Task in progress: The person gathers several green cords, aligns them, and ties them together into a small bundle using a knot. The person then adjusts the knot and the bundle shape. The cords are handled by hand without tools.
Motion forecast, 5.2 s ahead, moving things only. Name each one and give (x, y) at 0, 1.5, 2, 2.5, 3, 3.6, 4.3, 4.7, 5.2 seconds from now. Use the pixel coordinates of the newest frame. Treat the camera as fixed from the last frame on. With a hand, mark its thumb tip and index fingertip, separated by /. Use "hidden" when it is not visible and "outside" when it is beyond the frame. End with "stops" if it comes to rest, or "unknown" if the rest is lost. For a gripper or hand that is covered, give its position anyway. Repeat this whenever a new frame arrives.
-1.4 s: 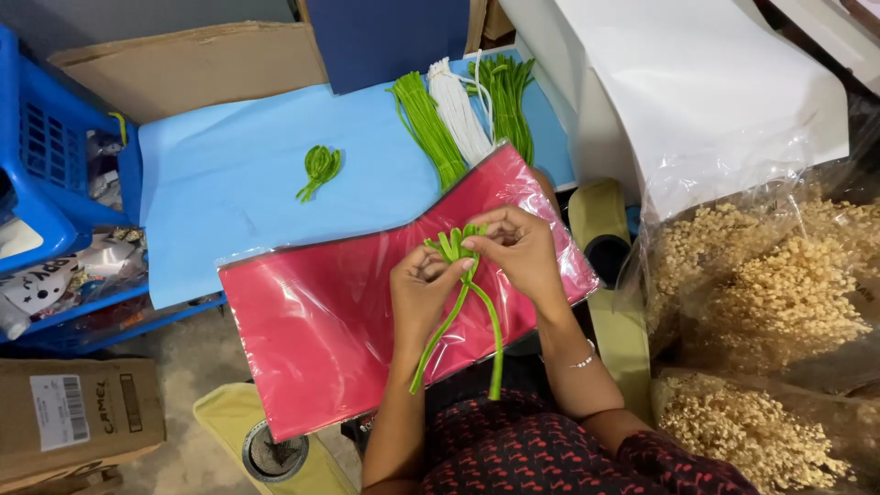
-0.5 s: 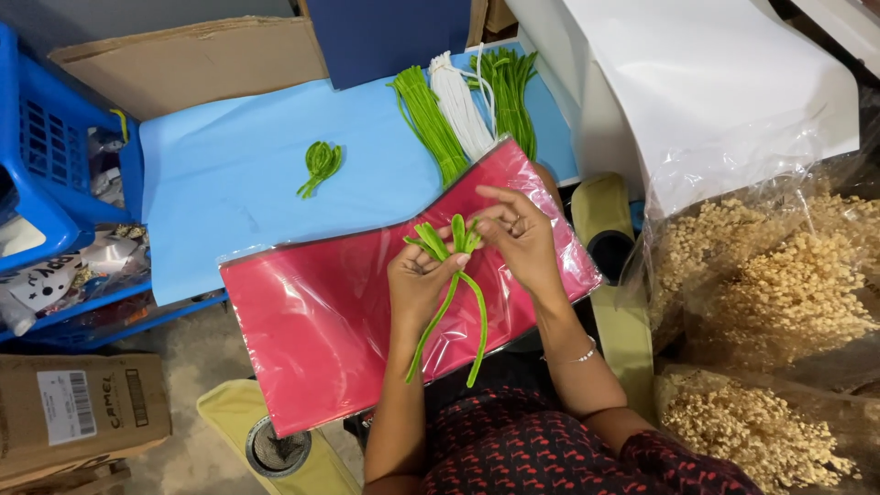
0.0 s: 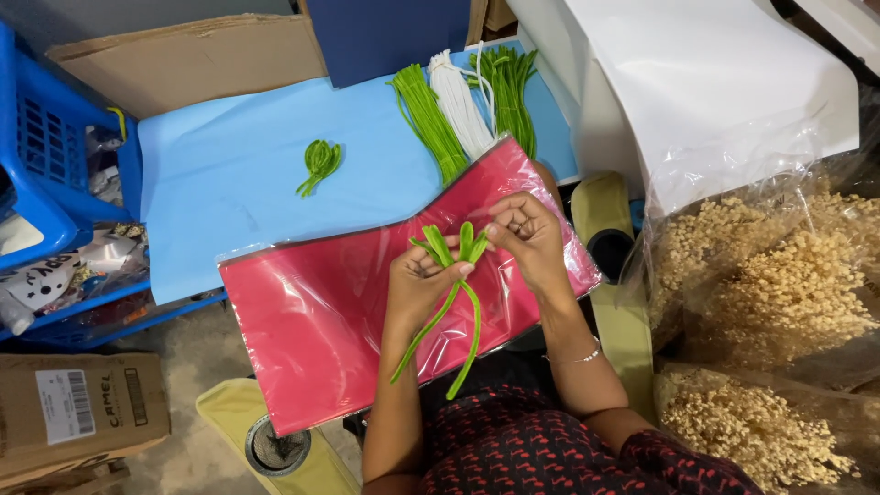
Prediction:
looped green cord bundle with long tails: (455, 256) (465, 259) (466, 272) (470, 273) (476, 266) (467, 260) (445, 242) (452, 245) (456, 253)
left hand: (476, 268)/(458, 237) (459, 265)/(456, 252) (462, 271)/(454, 293) (467, 274)/(470, 283) (481, 281)/(479, 261) (471, 280)/(452, 244) (447, 253)/(430, 236) (452, 260)/(451, 253) (465, 267)/(461, 263)
right hand: (488, 227)/(493, 209) (457, 245)/(451, 218) (454, 255)/(442, 241) (448, 262)/(448, 256) (469, 233)/(466, 238) (460, 233)/(462, 235) (476, 229)/(471, 204) (468, 234)/(467, 220) (468, 243)/(465, 220)

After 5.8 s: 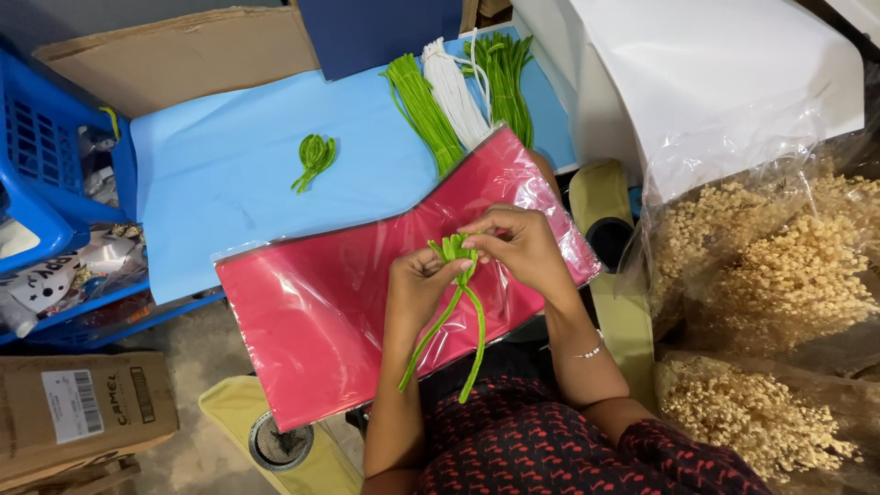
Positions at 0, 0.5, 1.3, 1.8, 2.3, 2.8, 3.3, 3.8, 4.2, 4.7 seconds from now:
looped green cord bundle with long tails: (459, 257) (452, 245) (462, 256) (462, 258) (493, 221) (484, 233) (478, 235) stops
left hand: (463, 267)/(453, 272) (458, 262)/(440, 233) (440, 244)/(445, 219) (449, 244)/(454, 228) (458, 261)/(452, 237) (460, 253)/(449, 243) (465, 245)/(458, 224) (465, 245)/(459, 228) (468, 251)/(459, 229) (474, 262)/(467, 259)
right hand: (465, 243)/(462, 228) (464, 239)/(461, 206) (454, 244)/(459, 249) (448, 253)/(450, 251) (496, 202)/(495, 205) (482, 214)/(481, 217) (476, 220)/(476, 221) (478, 221)/(474, 215) (474, 224)/(474, 221) (480, 220)/(478, 223)

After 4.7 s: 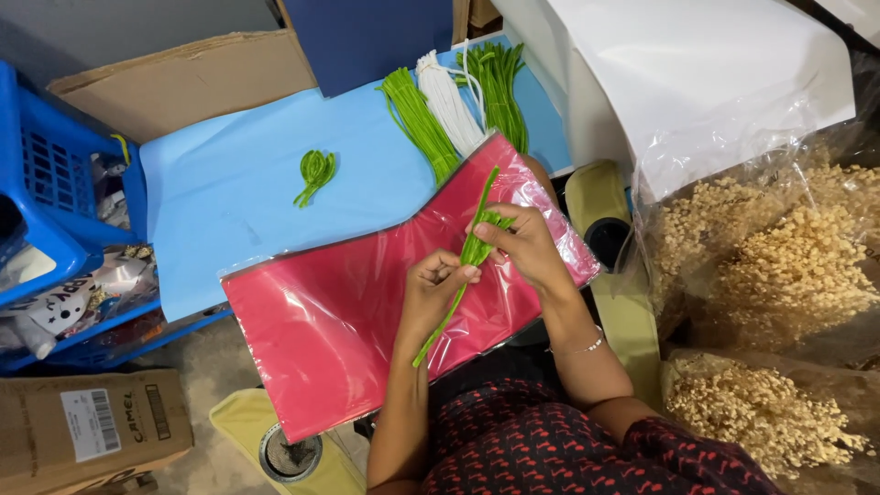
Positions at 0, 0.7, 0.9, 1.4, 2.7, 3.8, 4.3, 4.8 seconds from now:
looped green cord bundle with long tails: (476, 246) (469, 258) (465, 262) (471, 250) (467, 295) (472, 255) (459, 263) (459, 264)
left hand: (472, 268)/(465, 266) (473, 266)/(475, 263) (483, 270)/(474, 294) (448, 263)/(448, 250) (449, 267)/(452, 261) unknown
right hand: (475, 227)/(474, 230) (454, 252)/(456, 248) (452, 269)/(451, 259) (457, 232)/(460, 232) (448, 291)/(446, 284) (455, 239)/(453, 232) (442, 247)/(438, 240) (442, 250)/(439, 245)

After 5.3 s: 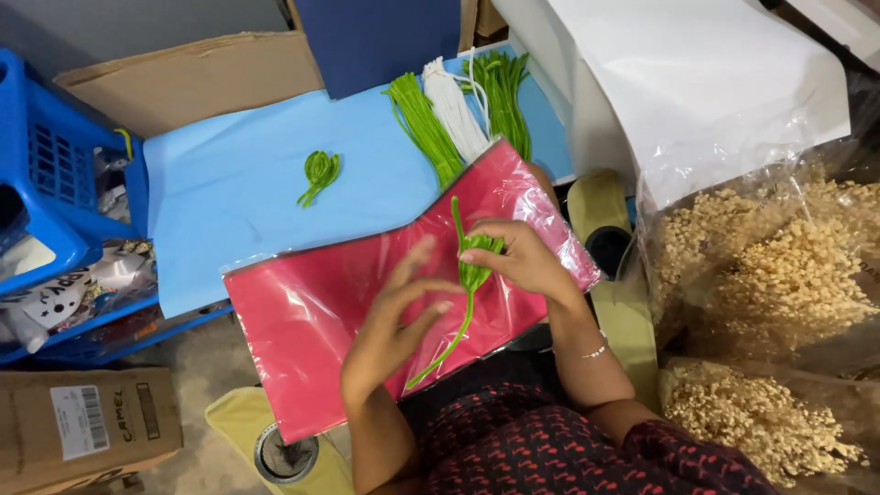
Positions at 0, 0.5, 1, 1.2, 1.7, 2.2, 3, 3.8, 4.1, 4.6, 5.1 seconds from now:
looped green cord bundle with long tails: (474, 267) (452, 255) (460, 268) (463, 271) (461, 267) (462, 268) (457, 259) (465, 270) (457, 268) (462, 273) (464, 269)
left hand: (450, 305)/(463, 289) (463, 279)/(472, 260) (466, 299)/(484, 278) (475, 299)/(488, 282) (476, 290)/(487, 270) (481, 292)/(490, 266) (469, 282)/(475, 261) (481, 293)/(492, 276) (477, 287)/(487, 269) (484, 296)/(493, 280) (480, 295)/(490, 272)
right hand: (461, 257)/(457, 250) (472, 262)/(467, 219) (471, 261)/(464, 243) (477, 266)/(473, 258) (471, 252)/(463, 237) (466, 251)/(455, 230) (469, 253)/(462, 223) (479, 255)/(480, 242) (470, 265)/(463, 246) (473, 269)/(471, 240) (480, 262)/(481, 238)

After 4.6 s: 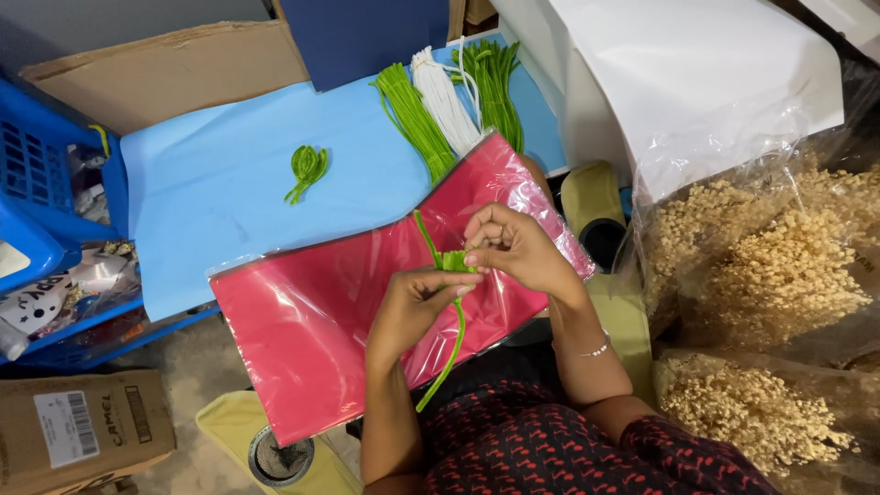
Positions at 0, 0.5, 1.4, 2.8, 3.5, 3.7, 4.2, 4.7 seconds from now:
looped green cord bundle with long tails: (454, 265) (456, 261) (469, 281) (452, 259) (455, 258) (452, 260) (464, 269) (474, 279)
left hand: (476, 289)/(485, 273) (472, 288)/(482, 265) (482, 309)/(498, 287) (463, 282)/(471, 270) (461, 281)/(472, 282) (465, 282)/(476, 275) (475, 287)/(490, 278) (483, 305)/(495, 292)
right hand: (465, 260)/(462, 231) (472, 253)/(473, 229) (460, 279)/(457, 274) (456, 267)/(453, 240) (461, 261)/(460, 231) (458, 259)/(455, 238) (458, 261)/(457, 252) (458, 273)/(456, 265)

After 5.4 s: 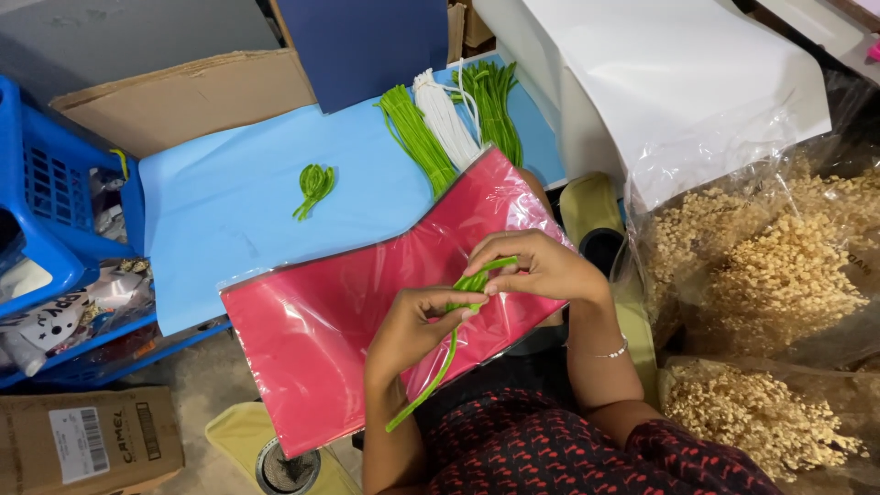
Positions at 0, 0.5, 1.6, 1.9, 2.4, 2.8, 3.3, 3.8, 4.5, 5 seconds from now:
looped green cord bundle with long tails: (467, 289) (473, 289) (455, 271) (448, 263) (439, 267) (442, 271) (437, 263) (437, 264) (448, 281) (455, 309)
left hand: (471, 314)/(485, 294) (470, 316)/(489, 305) (463, 271)/(449, 251) (450, 250)/(442, 243) (455, 259)/(442, 254) (453, 263)/(444, 254) (442, 254)/(431, 239) (442, 265)/(420, 224) (455, 279)/(438, 273) (481, 294)/(470, 319)
right hand: (483, 289)/(467, 272) (469, 276)/(461, 263) (458, 263)/(456, 258) (449, 245)/(448, 240) (445, 250)/(438, 243) (448, 255)/(445, 246) (439, 248)/(429, 198) (430, 259)/(423, 242) (450, 266)/(447, 264) (453, 301)/(451, 301)

